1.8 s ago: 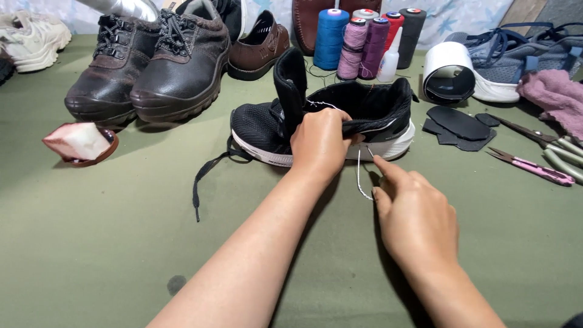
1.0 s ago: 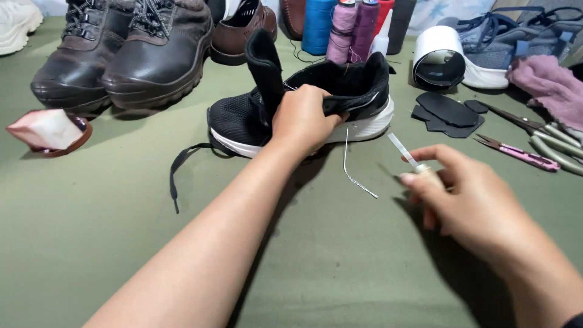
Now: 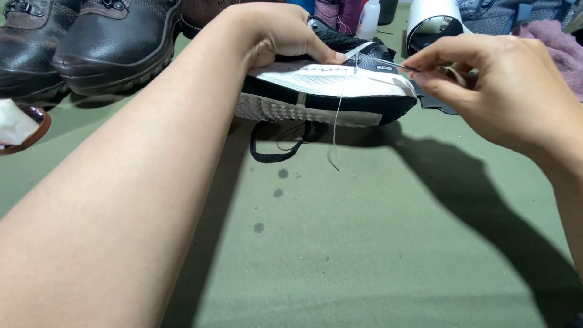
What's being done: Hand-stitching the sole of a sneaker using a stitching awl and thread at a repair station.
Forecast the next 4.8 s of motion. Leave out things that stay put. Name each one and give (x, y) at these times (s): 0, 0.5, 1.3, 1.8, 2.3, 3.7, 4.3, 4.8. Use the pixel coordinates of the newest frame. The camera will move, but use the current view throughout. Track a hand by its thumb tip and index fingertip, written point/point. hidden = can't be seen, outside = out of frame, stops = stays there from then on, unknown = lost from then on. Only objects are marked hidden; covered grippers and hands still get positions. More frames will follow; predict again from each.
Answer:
stitching awl with wooden handle: (451, 75) (431, 90) (427, 87) (428, 84) (429, 85) (430, 73) (435, 51) (431, 51)
white stitching thread: (336, 123) (334, 117) (337, 112) (339, 110) (337, 110) (342, 105) stops
left hand: (345, 63)/(322, 40) (348, 65)/(312, 39) (348, 63)/(314, 30) (347, 61)/(315, 29) (347, 62)/(320, 31) (338, 17)/(325, 22) (335, 17)/(321, 21) (336, 17)/(325, 16)
right hand: (419, 74)/(411, 73) (398, 90)/(394, 83) (394, 85)/(394, 83) (398, 79)/(396, 78) (397, 81)/(396, 77) (402, 81)/(402, 80) (409, 66)/(412, 63) (412, 65)/(405, 65)

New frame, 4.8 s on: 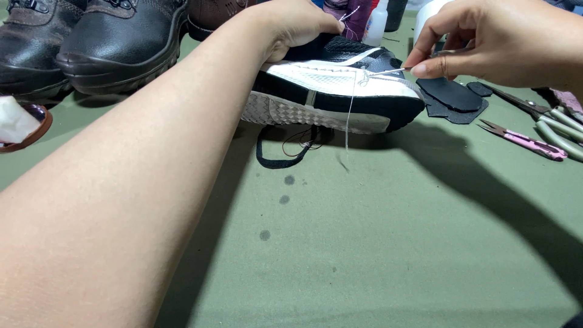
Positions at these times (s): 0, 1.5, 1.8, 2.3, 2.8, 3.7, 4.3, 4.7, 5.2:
stitching awl with wooden handle: (437, 62) (443, 70) (447, 57) (449, 48) (446, 56) (457, 73) (449, 56) (417, 57) (448, 64)
white stitching thread: (350, 109) (337, 108) (337, 108) (338, 107) (337, 109) (334, 109) (334, 112) stops
left hand: (343, 27)/(332, 26) (340, 30)/(338, 32) (341, 30)/(336, 29) (341, 29)/(337, 32) (340, 32)/(336, 34) (339, 33)/(337, 43) (339, 31)/(336, 36) (336, 32)/(331, 36) (334, 30)/(325, 36)
right hand: (419, 75)/(411, 74) (418, 87)/(413, 78) (431, 67)/(429, 68) (426, 64)/(429, 58) (427, 72)/(428, 69) (430, 82)/(437, 76) (398, 62)/(404, 53) (372, 73)/(387, 83) (393, 62)/(406, 101)

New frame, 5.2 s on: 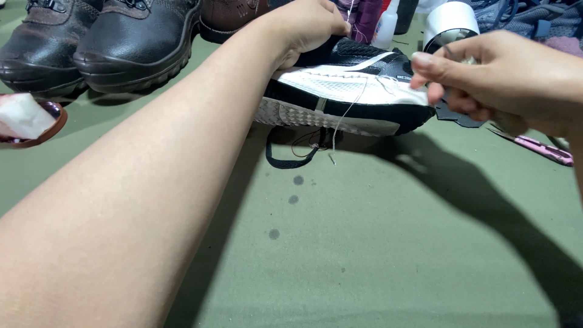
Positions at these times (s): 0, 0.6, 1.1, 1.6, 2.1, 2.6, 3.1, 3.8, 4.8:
stitching awl with wooden handle: (466, 64) (456, 83) (451, 82) (449, 80) (431, 75) (437, 83) (433, 84) (440, 85) (423, 89)
left hand: (347, 27)/(338, 33) (348, 31)/(341, 37) (348, 32)/(338, 38) (349, 32)/(337, 38) (348, 31)/(342, 37) (349, 32)/(343, 39) (350, 32)/(348, 40) (351, 32)/(342, 38) (349, 31)/(343, 38)
right hand: (409, 61)/(420, 101) (418, 88)/(430, 100) (414, 88)/(429, 100) (411, 84)/(425, 99) (397, 69)/(401, 81) (413, 65)/(378, 41) (404, 72)/(371, 53) (407, 90)/(390, 81) (402, 82)/(371, 67)

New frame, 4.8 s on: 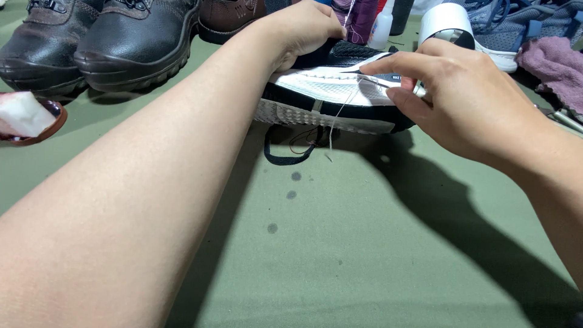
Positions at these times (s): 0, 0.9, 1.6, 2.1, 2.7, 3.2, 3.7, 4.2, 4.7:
stitching awl with wooden handle: (419, 90) (429, 98) (432, 106) (435, 108) (437, 107) (441, 107) (468, 97) (508, 164) (551, 181)
white stitching thread: (341, 109) (388, 108) (380, 113) (379, 113) (376, 113) (367, 112) (405, 64) (381, 77) (378, 78)
left hand: (346, 32)/(340, 39) (345, 30)/(343, 37) (345, 29)/(322, 30) (351, 27)/(328, 24) (348, 28)/(324, 24) (345, 23)/(321, 19) (341, 27)/(316, 22) (341, 22)/(330, 30) (337, 26)/(313, 22)
right hand: (398, 84)/(368, 69) (402, 95)/(389, 65) (407, 100)/(393, 75) (410, 108)/(395, 79) (418, 103)/(395, 85) (417, 103)/(399, 84) (452, 82)/(443, 64) (494, 156)/(481, 138) (382, 80)/(379, 70)

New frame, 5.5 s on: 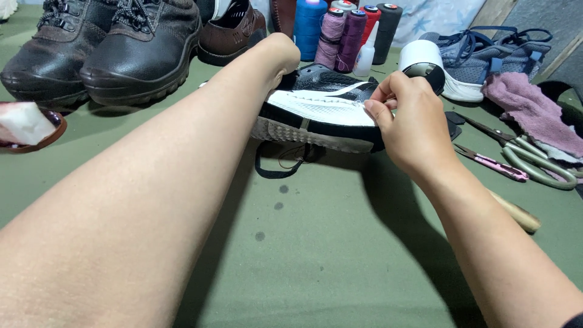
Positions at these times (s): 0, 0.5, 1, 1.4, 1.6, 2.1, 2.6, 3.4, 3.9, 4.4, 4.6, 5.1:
black sneaker with white sole: (310, 108) (311, 107) (312, 107) (308, 105) (311, 107) (310, 106) (311, 105) (310, 150) (304, 157) stops
white stitching thread: (364, 104) (365, 105) (362, 107) (361, 106) (363, 108) (368, 105) (367, 104) (416, 149) (336, 116) (329, 122) (330, 122) (339, 123)
left hand: (274, 66)/(274, 70) (278, 68)/(281, 64) (276, 68)/(270, 69) (274, 66)/(266, 66) (268, 54)/(265, 66) (274, 60)/(263, 51) (290, 14)/(284, 23) (297, 158)/(268, 137) (303, 175)/(286, 156) (300, 174)/(287, 169) (295, 173)/(288, 172) (291, 168)/(287, 176)
right hand: (371, 104)/(375, 106) (372, 104)/(376, 105) (376, 105)/(373, 106) (373, 105)/(375, 107) (369, 110)/(374, 111) (377, 104)/(380, 107) (374, 105)/(378, 109) (416, 109)/(422, 115) (365, 128)/(361, 125) (339, 157)/(345, 155) (337, 156)/(346, 157) (347, 140)/(353, 118)

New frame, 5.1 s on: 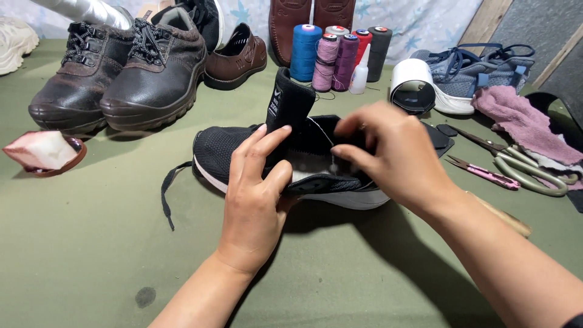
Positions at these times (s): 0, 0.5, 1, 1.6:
black sneaker with white sole: (297, 168) (296, 164) (328, 146) (304, 123)
left hand: (286, 180)/(281, 187) (308, 199)/(295, 177) (350, 83)/(358, 110) (294, 133)/(296, 120)
right hand: (336, 153)/(340, 133) (379, 129)/(359, 121) (414, 131)/(377, 136) (375, 156)/(375, 139)

